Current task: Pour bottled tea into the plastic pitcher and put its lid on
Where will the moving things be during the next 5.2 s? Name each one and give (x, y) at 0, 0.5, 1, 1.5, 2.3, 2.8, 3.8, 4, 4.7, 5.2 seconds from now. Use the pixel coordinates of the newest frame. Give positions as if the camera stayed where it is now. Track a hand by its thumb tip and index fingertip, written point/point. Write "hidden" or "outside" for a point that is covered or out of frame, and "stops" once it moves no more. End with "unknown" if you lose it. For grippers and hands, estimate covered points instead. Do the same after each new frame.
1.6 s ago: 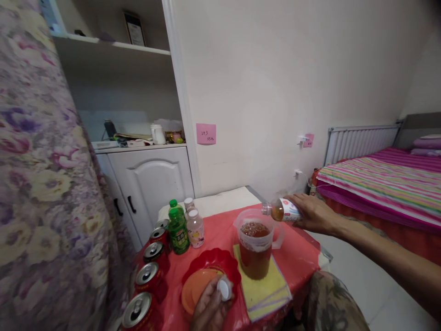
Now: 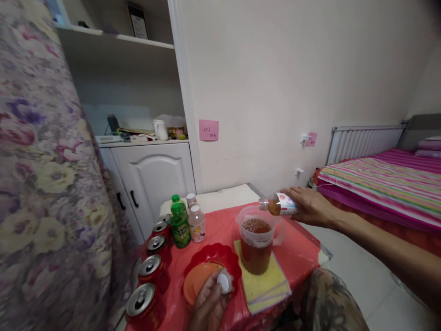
clear tea bottle with white label: (283, 204) (283, 201) (285, 198) (284, 194) stops
right hand: (293, 212)/(281, 195) (291, 209)/(283, 194) (294, 206)/(284, 190) (294, 203)/(285, 187) (296, 202)/(285, 186) stops

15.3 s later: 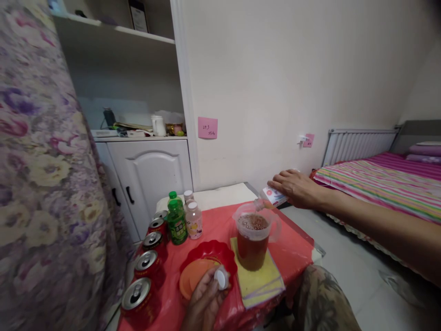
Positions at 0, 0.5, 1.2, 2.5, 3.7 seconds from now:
clear tea bottle with white label: (274, 195) (268, 198) (263, 199) (274, 198) (277, 197)
right hand: (285, 193)/(271, 189) (277, 194)/(263, 190) (266, 194)/(260, 194) (281, 194)/(268, 191) (286, 195)/(271, 190)

